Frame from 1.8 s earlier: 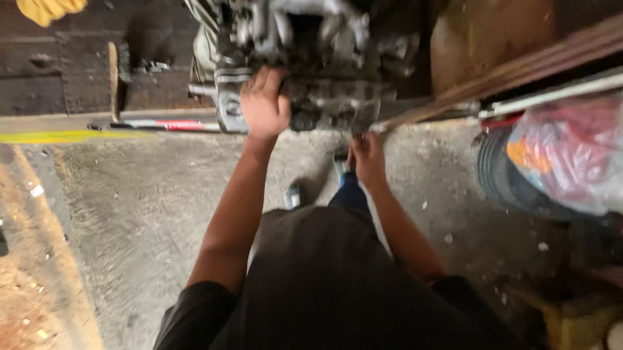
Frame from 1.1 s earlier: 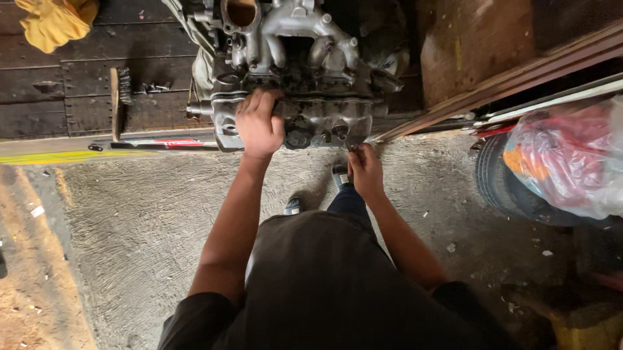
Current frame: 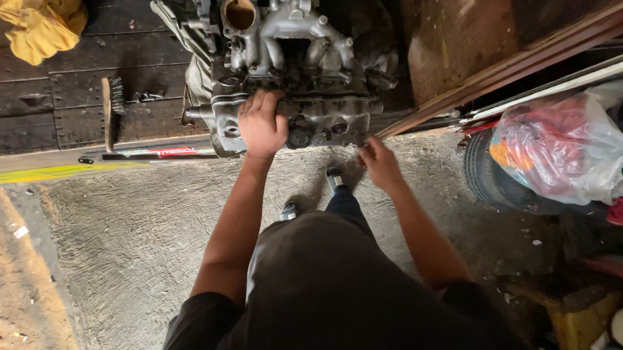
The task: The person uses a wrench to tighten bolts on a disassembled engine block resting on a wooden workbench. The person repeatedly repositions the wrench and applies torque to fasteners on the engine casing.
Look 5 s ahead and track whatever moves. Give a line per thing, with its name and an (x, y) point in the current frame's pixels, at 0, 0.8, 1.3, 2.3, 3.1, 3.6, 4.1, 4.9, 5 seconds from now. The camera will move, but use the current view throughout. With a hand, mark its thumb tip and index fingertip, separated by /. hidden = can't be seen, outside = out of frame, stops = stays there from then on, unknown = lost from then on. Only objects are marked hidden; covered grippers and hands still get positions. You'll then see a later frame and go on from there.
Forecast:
small metal wrench: (357, 148) (347, 147) (351, 145) (347, 146) (350, 145) (360, 143) (362, 139) (364, 123) (367, 136)
right hand: (359, 149)/(360, 141) (348, 153)/(346, 148) (349, 151)/(349, 146) (349, 154)/(348, 152) (351, 148)/(350, 146) (361, 147)/(362, 143) (358, 144)/(360, 138) (368, 129)/(372, 123) (363, 136)/(364, 135)

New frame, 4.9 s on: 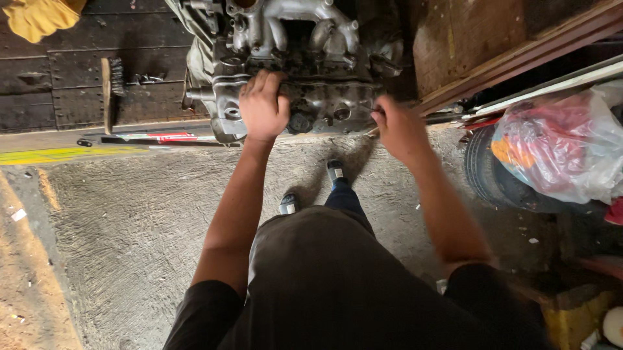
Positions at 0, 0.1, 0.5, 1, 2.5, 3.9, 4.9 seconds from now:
small metal wrench: (370, 110) (373, 124) (340, 140) (339, 138) (344, 135) (367, 101) (360, 119)
right hand: (374, 117)/(379, 110) (369, 124)/(370, 123) (341, 138)/(341, 138) (337, 138)/(337, 138) (345, 137)/(345, 135) (373, 112)/(376, 110) (360, 125)/(363, 123)

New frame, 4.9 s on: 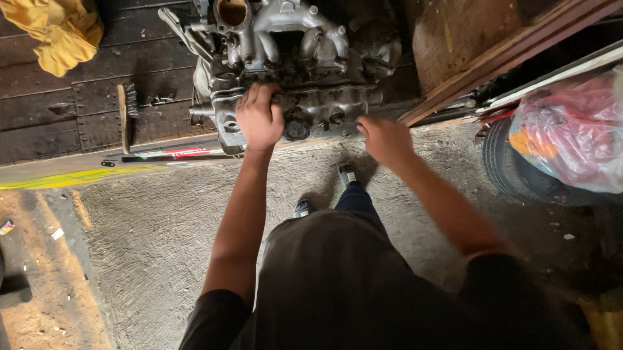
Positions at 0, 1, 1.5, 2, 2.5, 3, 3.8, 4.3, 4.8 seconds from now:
small metal wrench: (356, 122) (345, 136) (354, 129) (349, 134) (345, 139) (340, 142) (357, 130) (367, 132) (345, 139)
right hand: (357, 128)/(360, 126) (346, 141)/(345, 141) (355, 130)/(357, 126) (360, 110)/(355, 104) (345, 141)/(345, 143) (340, 144)/(340, 143) (356, 132)/(357, 125) (366, 125)/(368, 123) (345, 141)/(345, 141)

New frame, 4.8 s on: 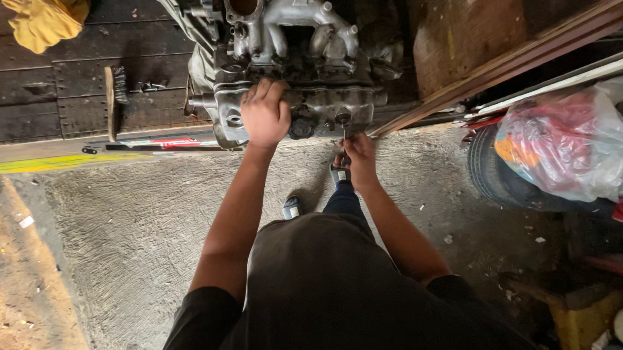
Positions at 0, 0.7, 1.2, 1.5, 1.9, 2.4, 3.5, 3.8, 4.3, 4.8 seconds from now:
small metal wrench: (346, 139) (356, 134) (362, 123) (360, 133) (355, 134) (356, 137) (362, 130) (357, 115) (367, 122) (351, 137)
right hand: (346, 141)/(346, 140) (351, 138)/(352, 131) (367, 126)/(368, 121) (361, 141)/(363, 136) (353, 143)/(355, 137) (353, 142)/(357, 138) (359, 135)/(361, 131) (364, 119)/(367, 120) (371, 127)/(371, 124) (351, 143)/(352, 142)

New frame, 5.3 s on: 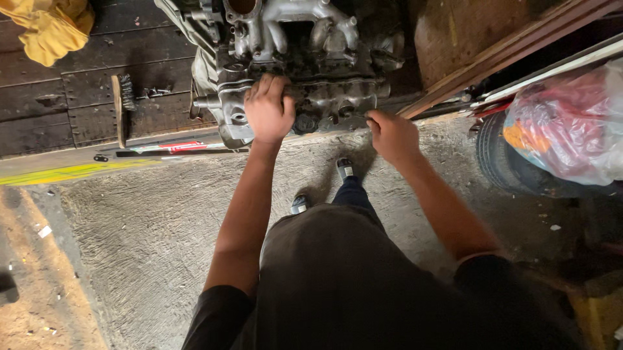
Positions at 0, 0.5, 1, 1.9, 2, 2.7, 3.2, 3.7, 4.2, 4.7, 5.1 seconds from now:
small metal wrench: (363, 116) (376, 128) (352, 134) (365, 121) (367, 125) (370, 99) (356, 131) (364, 122) (356, 110) (361, 125) (359, 127)
right hand: (368, 123)/(369, 117) (374, 127)/(374, 127) (352, 136)/(351, 136) (365, 126)/(366, 119) (363, 127)/(365, 119) (377, 106)/(376, 97) (358, 134)/(356, 129) (362, 129)/(361, 120) (369, 115)/(363, 110) (361, 132)/(362, 124) (358, 133)/(358, 125)

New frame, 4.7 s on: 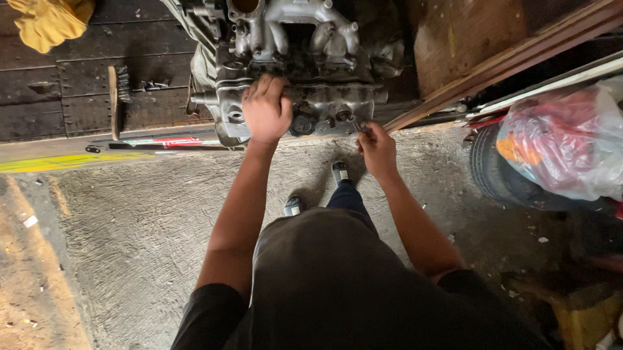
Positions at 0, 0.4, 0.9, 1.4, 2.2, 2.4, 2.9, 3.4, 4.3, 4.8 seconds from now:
small metal wrench: (359, 129) (357, 131) (359, 123) (366, 102) (341, 116) (340, 116) (350, 123) (340, 120) (363, 135) (366, 126)
left hand: (284, 94)/(284, 85) (286, 95)/(286, 85) (285, 92)/(285, 84) (284, 93)/(282, 81) (283, 88)/(282, 81) (282, 86)/(283, 80) (281, 83)/(284, 73) (286, 87)/(287, 80) (298, 98)/(304, 90) (293, 92)/(297, 82)
right hand: (359, 135)/(360, 128) (356, 136)/(357, 129) (361, 127)/(361, 124) (367, 113)/(375, 100) (339, 120)/(350, 117) (340, 119)/(344, 113) (352, 110)/(346, 120) (345, 112)/(337, 117) (363, 119)/(362, 129) (353, 126)/(362, 130)

